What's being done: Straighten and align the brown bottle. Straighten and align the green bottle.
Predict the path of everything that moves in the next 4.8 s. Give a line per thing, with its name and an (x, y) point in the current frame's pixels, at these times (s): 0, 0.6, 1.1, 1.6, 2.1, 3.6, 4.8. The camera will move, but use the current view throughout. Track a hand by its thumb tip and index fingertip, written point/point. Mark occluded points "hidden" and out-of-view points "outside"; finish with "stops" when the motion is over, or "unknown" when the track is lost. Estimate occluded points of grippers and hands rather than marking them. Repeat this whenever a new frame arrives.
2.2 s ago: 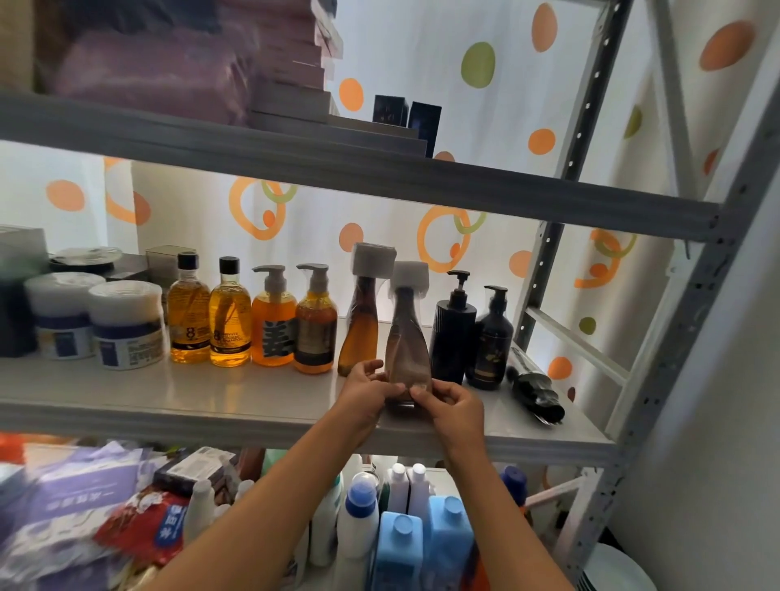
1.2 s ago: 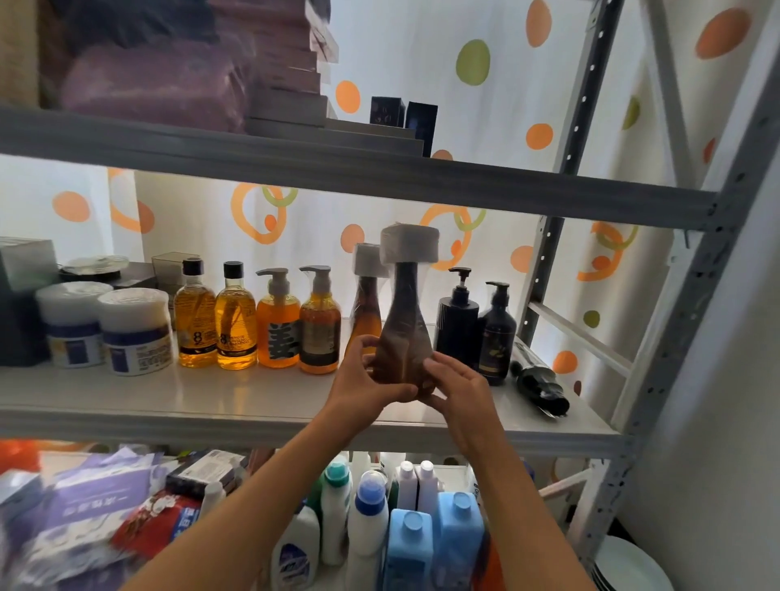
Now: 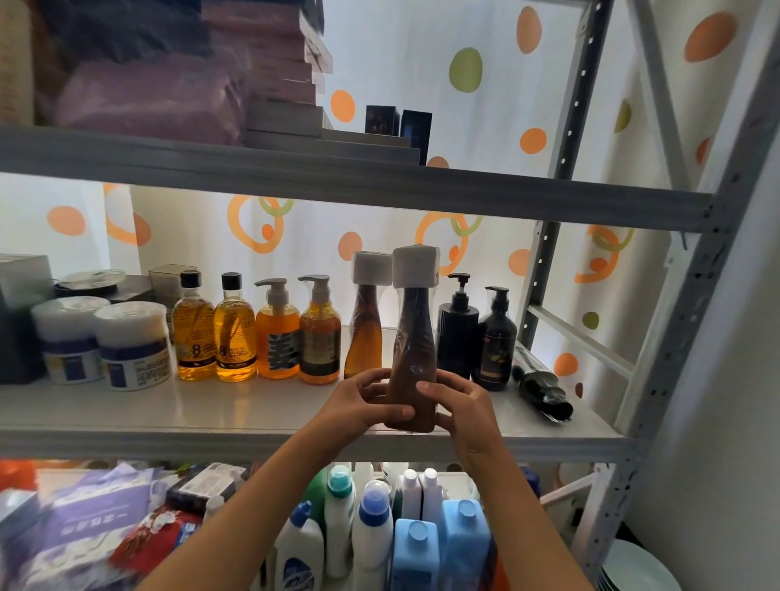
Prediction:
dark brown tapered bottle with foam-wrapped top: (413, 344) (404, 334) (407, 347) (412, 345) (413, 336) (413, 324) (413, 324)
left hand: (413, 409)/(400, 373) (410, 399)/(393, 367) (413, 413)/(398, 382) (396, 390)/(387, 385) (394, 376)/(391, 380) (463, 365)/(477, 372) (504, 369)/(510, 364)
right hand: (419, 381)/(419, 373) (412, 368)/(412, 358) (406, 388)/(409, 371) (411, 384)/(419, 380) (412, 377)/(415, 378) (490, 357)/(479, 356) (533, 415)/(529, 389)

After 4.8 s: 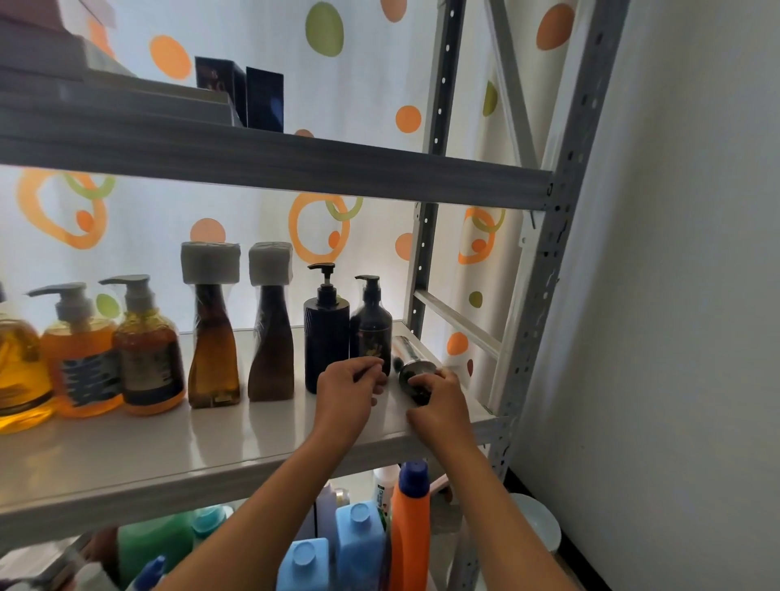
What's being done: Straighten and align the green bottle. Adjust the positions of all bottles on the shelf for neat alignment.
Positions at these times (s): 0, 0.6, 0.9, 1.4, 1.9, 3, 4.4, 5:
dark green pump bottle with tag: (414, 372) (422, 362) (411, 367) (383, 370) (401, 350) (411, 337) (385, 341) (385, 341)
left hand: (375, 367)/(382, 359) (390, 376)/(401, 369) (429, 428)/(392, 341) (403, 412)/(371, 370) (400, 391)/(387, 357) (381, 377)/(394, 356) outside outside
right hand: (410, 410)/(405, 383) (442, 345)/(443, 326) (422, 311)/(422, 293) (418, 297)/(420, 301) (374, 365)/(398, 352) (391, 359)/(407, 353) outside outside

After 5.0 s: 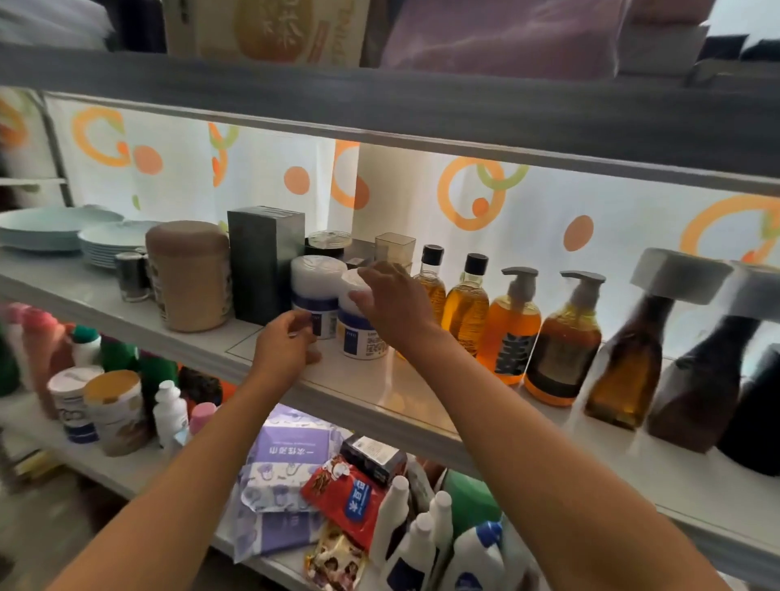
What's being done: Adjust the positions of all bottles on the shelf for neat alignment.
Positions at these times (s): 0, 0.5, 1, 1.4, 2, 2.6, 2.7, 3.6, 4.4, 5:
left hand: (309, 328)/(311, 313) (344, 295)/(331, 260) (333, 282)/(329, 274) (346, 297)/(344, 281) (433, 344)/(444, 331) (435, 354)/(447, 342) (448, 355)/(462, 347) (550, 369)/(558, 346) (616, 378)/(616, 375) (612, 382)/(611, 377)
right hand: (352, 292)/(361, 275) (353, 299)/(366, 278) (356, 300)/(366, 276) (364, 296)/(377, 247) (483, 369)/(475, 341) (467, 376)/(453, 343) (494, 369)/(485, 341) (577, 382)/(587, 349) (700, 398)/(740, 395) (692, 396)/(727, 402)

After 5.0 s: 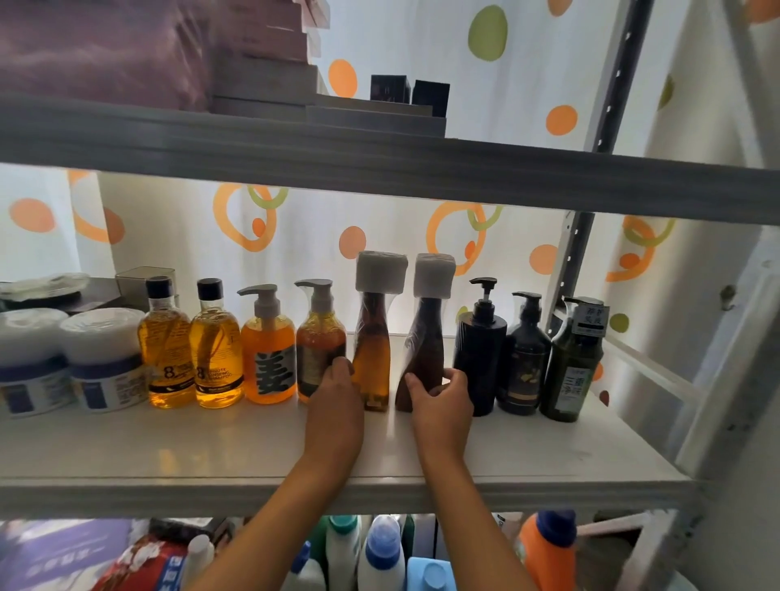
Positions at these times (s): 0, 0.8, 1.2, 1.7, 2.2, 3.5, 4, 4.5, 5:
amber tapered bottle with foam-wrapped top: (373, 335) (374, 335) (374, 335) (374, 335) (374, 335) (374, 335) (376, 340) (381, 344) (349, 388)
left hand: (353, 375)/(354, 371) (465, 388)/(493, 346) (456, 399)/(484, 353) (528, 409)/(544, 379) (552, 425)/(560, 378) (431, 415)/(443, 376) (357, 381)/(362, 391) (351, 383)/(352, 380) (310, 377)/(312, 371)
right hand: (413, 370)/(442, 367) (489, 403)/(494, 381) (486, 405)/(478, 374) (563, 390)/(594, 379) (556, 388)/(572, 379) (462, 389)/(470, 372) (424, 383)/(442, 370) (434, 393)/(444, 369) (375, 355)/(380, 343)

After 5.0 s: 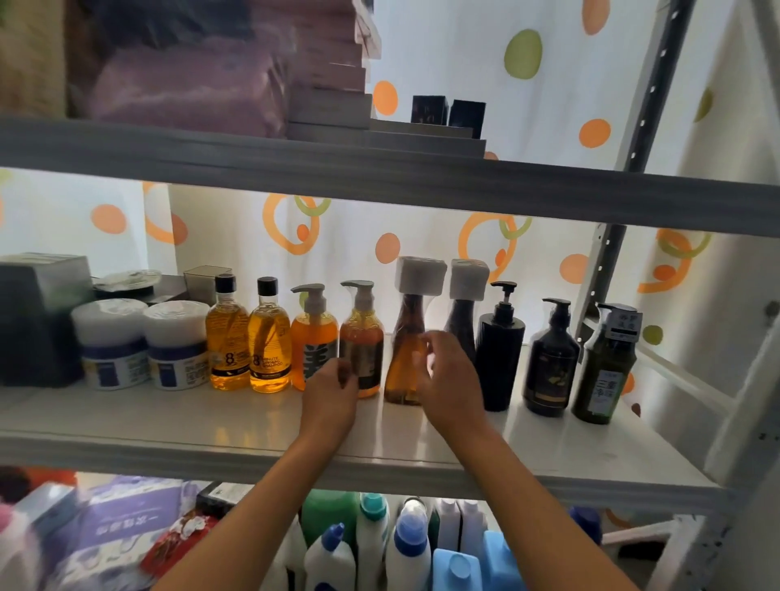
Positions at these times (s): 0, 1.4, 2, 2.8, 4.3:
amber pump bottle with dark label: (361, 346) (371, 352) (364, 385) (364, 363) (361, 353)
left hand: (353, 368)/(354, 363) (398, 406)/(352, 361) (375, 437)/(363, 382) (389, 420)/(348, 376) (363, 365)/(355, 355)
right hand: (413, 350)/(418, 340) (360, 278)/(388, 262) (344, 297)/(356, 298) (337, 274)/(349, 289) (358, 302)/(353, 280)

